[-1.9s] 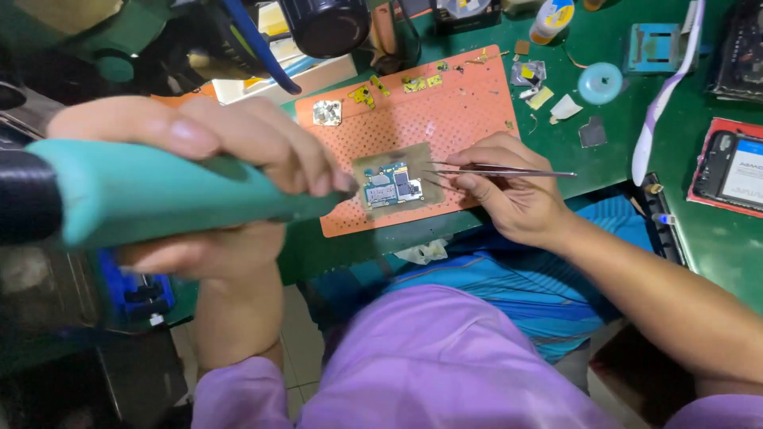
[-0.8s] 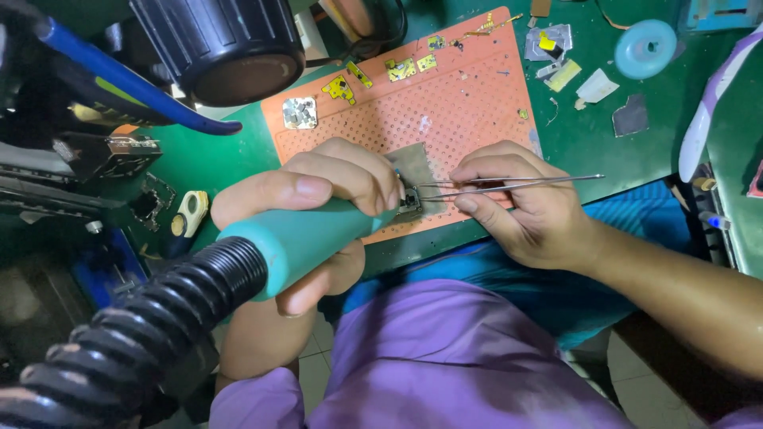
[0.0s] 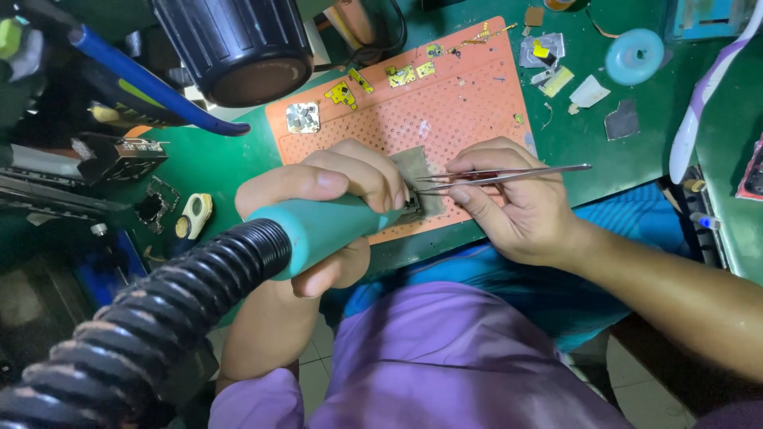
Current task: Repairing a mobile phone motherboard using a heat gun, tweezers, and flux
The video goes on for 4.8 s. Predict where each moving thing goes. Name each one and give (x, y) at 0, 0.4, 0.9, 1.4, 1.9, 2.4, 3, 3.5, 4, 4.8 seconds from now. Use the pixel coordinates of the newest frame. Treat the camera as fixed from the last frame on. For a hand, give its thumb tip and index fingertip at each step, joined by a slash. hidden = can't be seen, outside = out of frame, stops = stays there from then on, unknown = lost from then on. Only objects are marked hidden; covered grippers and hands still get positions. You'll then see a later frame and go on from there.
left hand: (307, 295)/(329, 186) (310, 287)/(332, 186) (320, 285)/(344, 184) (341, 254)/(355, 184) (326, 288)/(337, 187) (326, 288)/(348, 185) (315, 279)/(327, 177) (323, 277)/(346, 182) (315, 284)/(328, 185) (335, 287)/(361, 194)

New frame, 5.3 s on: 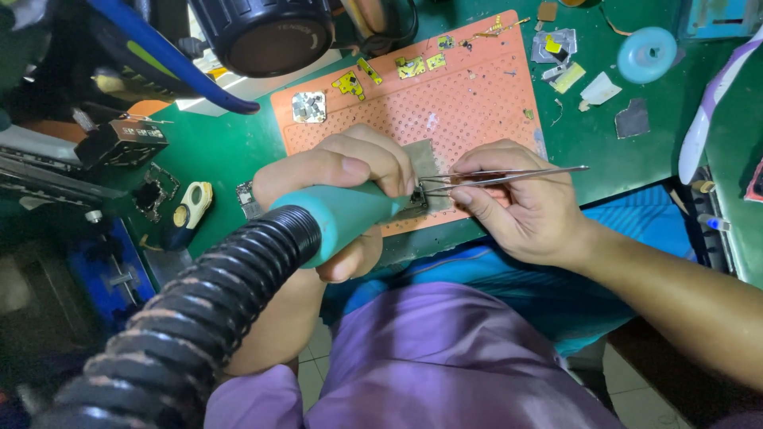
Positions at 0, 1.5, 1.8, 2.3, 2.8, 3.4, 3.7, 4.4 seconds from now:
left hand: (330, 279)/(347, 179) (340, 266)/(355, 169) (332, 264)/(349, 165) (335, 264)/(351, 170) (342, 267)/(356, 172) (341, 268)/(362, 170) (341, 275)/(361, 172) (337, 274)/(355, 174)

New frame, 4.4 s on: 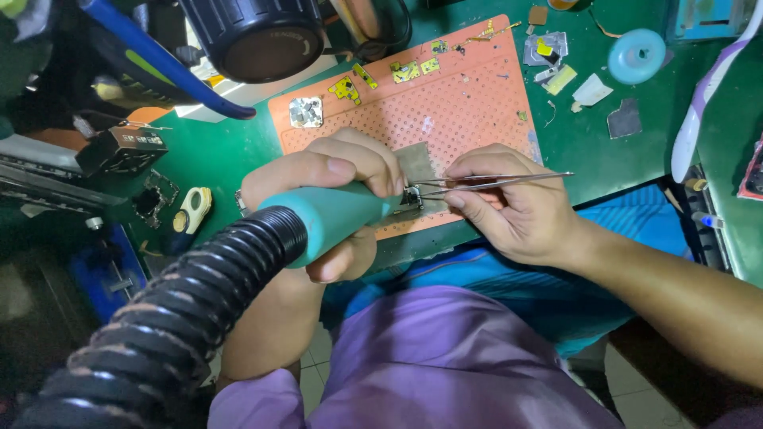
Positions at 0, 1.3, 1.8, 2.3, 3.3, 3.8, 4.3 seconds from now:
teal heat gun with black hose: (329, 218) (313, 211) (313, 209) (315, 208) (323, 211) (337, 214) (347, 217)
left hand: (331, 274)/(348, 177) (308, 273)/(327, 175) (307, 271)/(329, 171) (316, 261)/(333, 171) (332, 255)/(342, 171) (342, 265)/(351, 176) (359, 266)/(372, 176)

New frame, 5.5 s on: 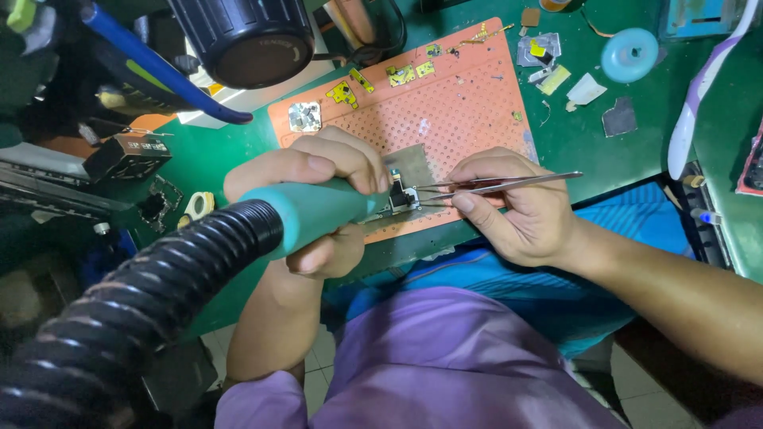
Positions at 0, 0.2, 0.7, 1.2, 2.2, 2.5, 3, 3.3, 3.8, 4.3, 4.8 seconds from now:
teal heat gun with black hose: (312, 211) (318, 212) (311, 207) (324, 209) (350, 211) (350, 208) (340, 216) (328, 210) (326, 202) (334, 209) (338, 205)
left hand: (315, 265)/(333, 170) (318, 255)/(332, 170) (321, 248)/(331, 168) (332, 251)/(347, 171) (348, 250)/(358, 170) (346, 255)/(357, 172) (339, 263)/(363, 177) (334, 244)/(343, 170) (329, 246)/(338, 165) (333, 254)/(345, 172) (344, 251)/(345, 170)

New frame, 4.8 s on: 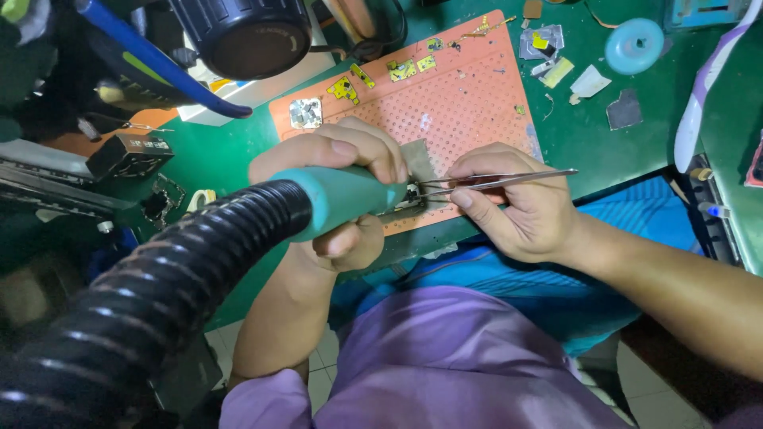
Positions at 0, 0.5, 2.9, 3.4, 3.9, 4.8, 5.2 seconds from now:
metal tweezers: (500, 180) (500, 179) (513, 166) (543, 186) outside (640, 79) (640, 79)
left hand: (344, 243)/(344, 162) (331, 253)/(339, 161) unknown
right hand: (459, 193)/(453, 176) (463, 191)/(454, 176) (481, 188)/(476, 174) (511, 197)/(506, 172) (755, 238)/(748, 92) (555, 231)/(529, 201) (549, 366)/(550, 331)

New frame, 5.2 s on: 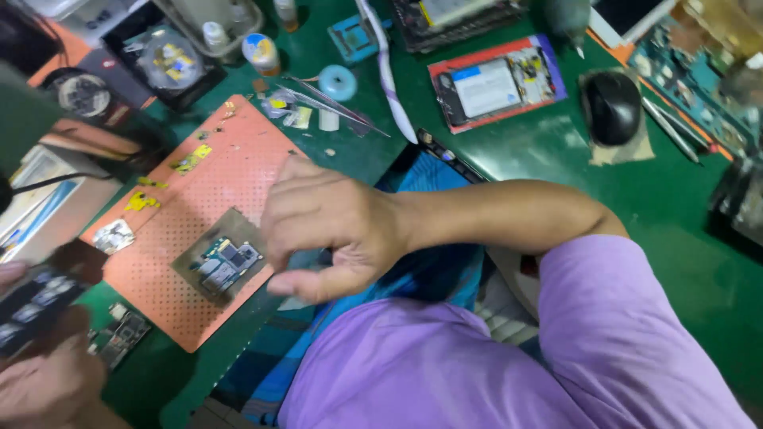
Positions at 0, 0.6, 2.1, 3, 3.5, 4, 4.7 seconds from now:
small black cooling fan box: hidden (176, 278) (207, 236) (205, 263) (204, 255) (209, 261) (187, 264)
right hand: (281, 313)/(286, 291) (238, 260)/(203, 223) (248, 263)/(211, 197) (244, 274)/(204, 217) (240, 272)/(202, 218) (241, 279)/(205, 226) (250, 267)/(209, 225)

